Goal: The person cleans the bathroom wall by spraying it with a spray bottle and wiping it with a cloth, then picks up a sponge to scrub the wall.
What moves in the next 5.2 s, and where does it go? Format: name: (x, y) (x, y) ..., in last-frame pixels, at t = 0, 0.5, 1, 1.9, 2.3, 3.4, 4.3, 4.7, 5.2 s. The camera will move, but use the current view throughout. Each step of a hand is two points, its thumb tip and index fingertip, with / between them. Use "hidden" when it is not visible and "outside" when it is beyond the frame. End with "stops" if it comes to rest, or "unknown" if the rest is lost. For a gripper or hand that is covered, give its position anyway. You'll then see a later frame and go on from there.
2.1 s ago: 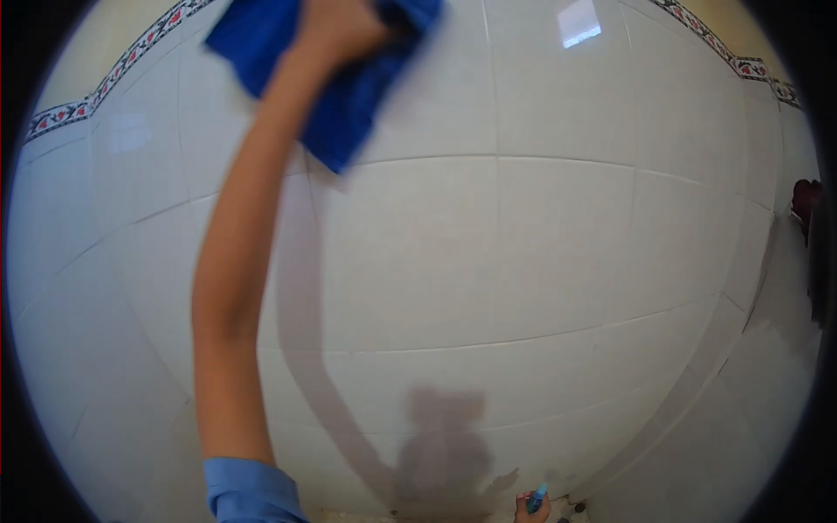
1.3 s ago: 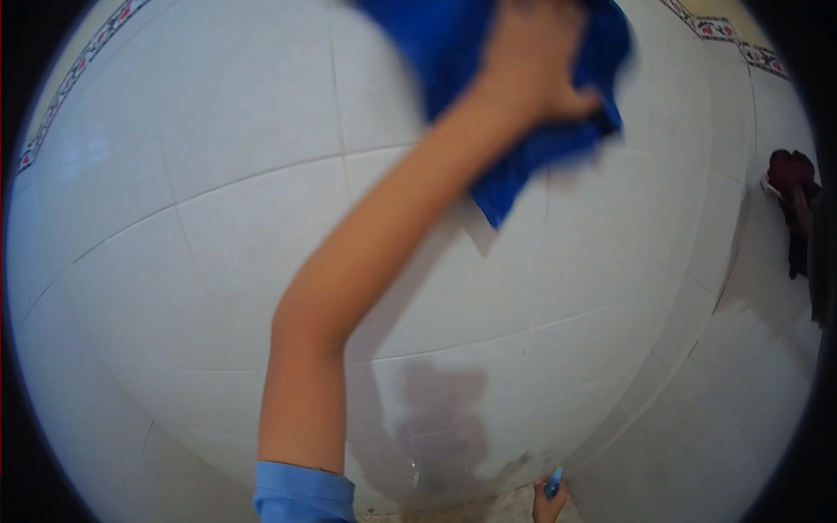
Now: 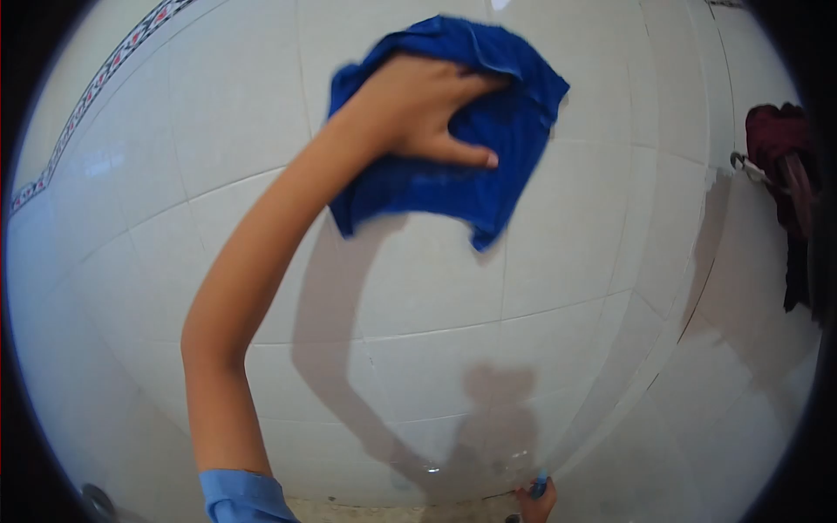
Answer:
blue cloth: (458, 131) (501, 44) (617, 106) (275, 176) (209, 310) (320, 297) (276, 225) (349, 493) outside
small blue-green spray bottle: (538, 489) (537, 483) (558, 490) (550, 493) (531, 477) (448, 501) (450, 504) (450, 506) outside
left hand: (497, 142)/(503, 55) (565, 28)/outside (648, 137)/(656, 72) (296, 168)/(256, 114) (249, 290)/(195, 254) (354, 275)/(305, 214) (291, 201)/(244, 170) (346, 497)/(342, 481) outside
right hand: (520, 486)/(528, 484) (521, 485)/(545, 470) (544, 490)/(553, 487) (531, 496)/(534, 491) (524, 469)/(527, 469) (439, 505)/(441, 501) (372, 494)/(371, 485) (442, 517)/(445, 511) outside

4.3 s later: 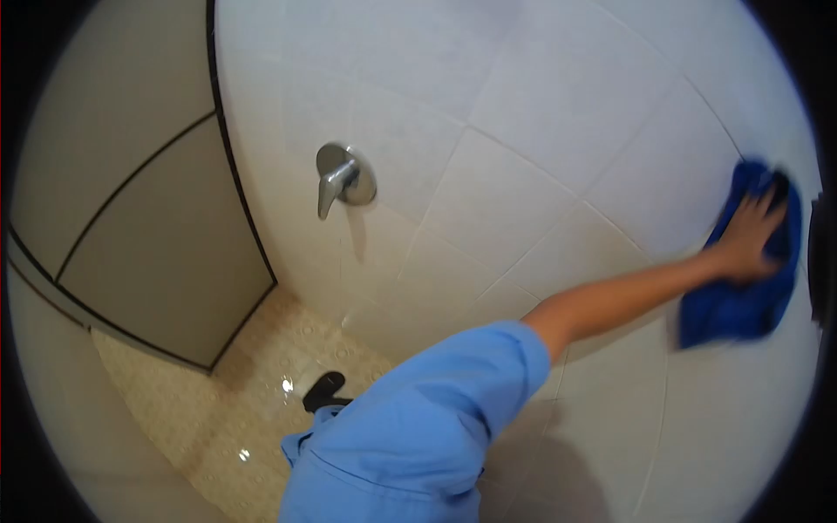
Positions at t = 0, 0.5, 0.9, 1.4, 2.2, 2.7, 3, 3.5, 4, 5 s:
blue cloth: (743, 261) (446, 391) (261, 411) (120, 462) (73, 378) (56, 304) (61, 278) (85, 236) (104, 206) (114, 180)
small blue-green spray bottle: (423, 477) (421, 479) (398, 476) (258, 446) (208, 388) (166, 369) (145, 394) (132, 283) (125, 253) (73, 230)
left hand: (769, 273)/(774, 197) (442, 391)/(459, 382) (245, 411)/(267, 415) (108, 463)/(120, 445) (64, 386)/(70, 375) (48, 309)/(58, 301) (56, 273)/(65, 268) (79, 231)/(89, 228) (103, 198)/(110, 200) (117, 171)/(119, 176)
right hand: (446, 415)/(456, 411) (408, 471)/(414, 472) (384, 473)/(394, 471) (250, 448)/(261, 443) (201, 397)/(212, 388) (156, 374)/(169, 375) (138, 392)/(149, 391) (128, 281)/(134, 283) (126, 243)/(132, 253) (77, 228)/(74, 229)

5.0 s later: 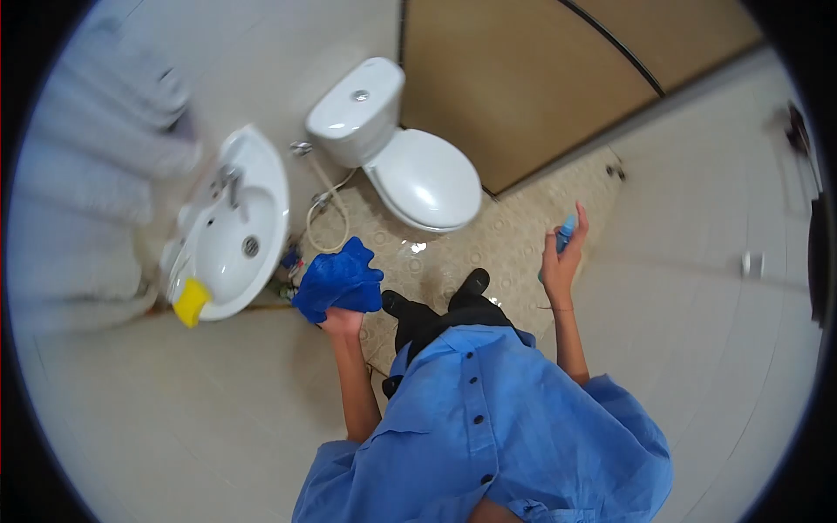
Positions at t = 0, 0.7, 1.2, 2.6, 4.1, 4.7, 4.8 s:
blue cloth: (339, 281) (492, 248) (539, 204) (603, 82) (639, 85) (629, 195) (618, 210)
small blue-green spray bottle: (560, 242) (641, 270) (659, 246) (683, 86) (683, 55) (644, 151) (645, 165)
left hand: (308, 289)/(328, 264) (509, 230)/(523, 225) (568, 175)/(575, 180) (635, 67)/(626, 63) (665, 71)/(650, 63) (665, 178)/(648, 181) (656, 194)/(639, 197)
right hand: (552, 231)/(578, 203) (632, 263)/(647, 252) (659, 241)/(669, 235) (685, 79)/(680, 77) (681, 49)/(681, 43) (645, 158)/(627, 147) (646, 176)/(625, 165)

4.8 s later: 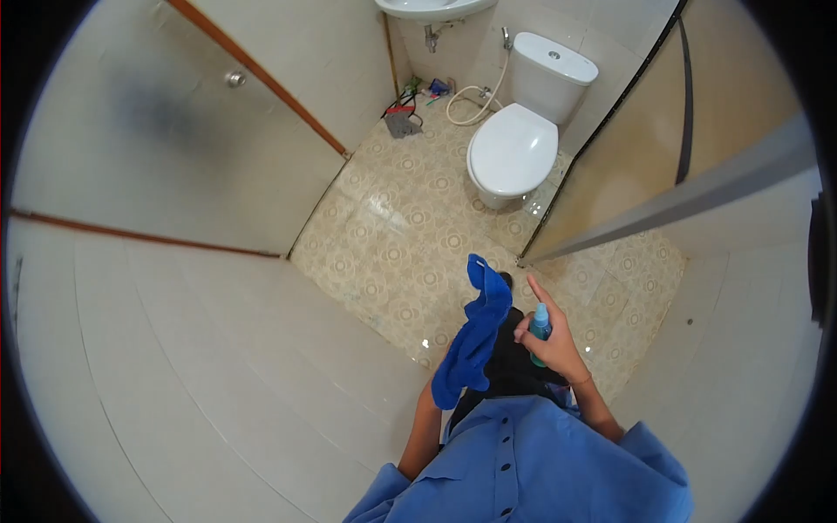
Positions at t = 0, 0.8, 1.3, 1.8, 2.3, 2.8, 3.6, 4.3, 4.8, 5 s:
blue cloth: (473, 335) (345, 122) (366, 61) (408, 30) (408, 30) (408, 30) (408, 30) hidden hidden hidden
small blue-green spray bottle: (540, 332) (343, 84) (366, 34) (420, 11) (365, 49) (344, 121) (330, 305) (474, 432) (650, 455) (692, 435)
yellow sponge: outside outside outside outside outside outside (498, 244) (621, 366) (653, 426) (677, 428)
left hand: (492, 359)/(485, 318) (321, 88)/(320, 95) (345, 31)/(353, 36) outside outside outside/(426, 1) (520, 243)/(504, 247) (635, 354)/(622, 373) (663, 419)/(662, 422) (680, 425)/(679, 429)
right hand: (522, 334)/(531, 278) (329, 89)/(333, 87) (358, 31)/(364, 32) (413, 9)/(433, 5) (370, 44)/(393, 46) (354, 112)/(369, 132) (345, 310)/(341, 337) (480, 421)/(469, 455) (661, 450)/(661, 455) (696, 432)/(697, 434)

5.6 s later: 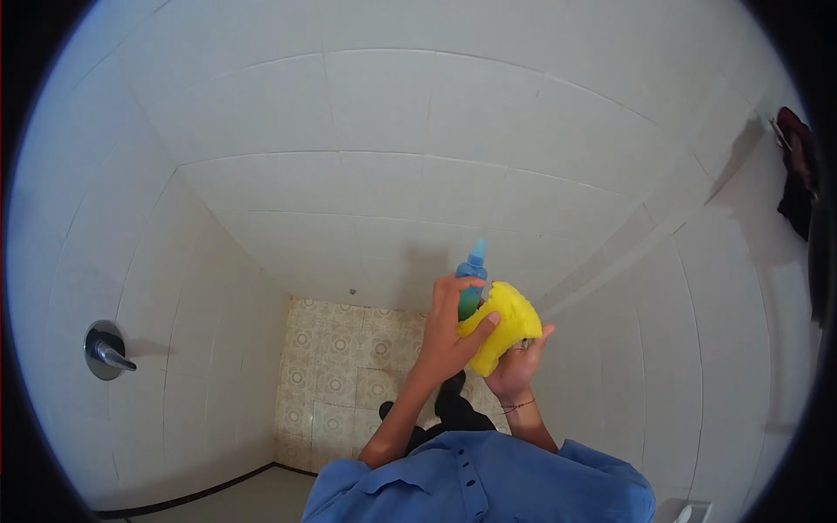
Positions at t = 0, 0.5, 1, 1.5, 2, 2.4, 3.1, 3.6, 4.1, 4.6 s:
small blue-green spray bottle: (471, 284) (442, 221) (392, 137) (145, 9) hidden hidden hidden hidden hidden hidden
yellow sponge: (501, 327) (523, 264) (530, 247) (428, 228) (359, 219) (379, 224) (363, 224) (356, 221) (340, 222) (365, 206)
left hand: (494, 316)/(481, 287) (446, 217)/(433, 204) (363, 118)/(355, 99) outside unknown
right hand: (548, 323)/(500, 295) (544, 255)/(509, 238) (547, 240)/(523, 229) (450, 225)/(435, 211) (384, 214)/(374, 204) (404, 217)/(392, 210) (386, 218)/(386, 202) (379, 215)/(379, 199) (363, 213)/(359, 197) (386, 195)/(382, 180)

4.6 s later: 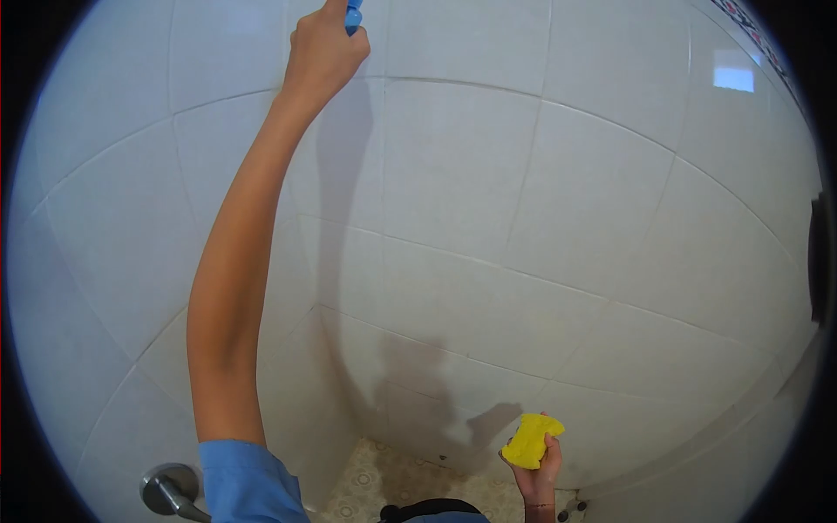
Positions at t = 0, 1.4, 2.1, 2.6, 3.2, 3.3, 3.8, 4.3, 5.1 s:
small blue-green spray bottle: (353, 17) (393, 441) (373, 447) (370, 448) (368, 449) (369, 448) (369, 449) (363, 449) (389, 444)
yellow sponge: (532, 441) (528, 365) (503, 299) (475, 235) (527, 194) (509, 205) (423, 259) (490, 246) (572, 236)
left hand: (349, 29)/outside (407, 440)/(395, 423) (388, 444)/(371, 422) (385, 444)/(366, 421) (386, 446)/(365, 424) (387, 446)/(366, 423) (385, 447)/(365, 424) (379, 446)/(365, 423) (402, 444)/(390, 420)
right hand: (551, 435)/(545, 415) (527, 368)/(512, 372) (544, 203)/(552, 201) (490, 250)/(496, 228) (495, 190)/(509, 179) (503, 142)/(536, 138) (457, 269)/(432, 237) (496, 271)/(467, 229) (570, 259)/(558, 229)

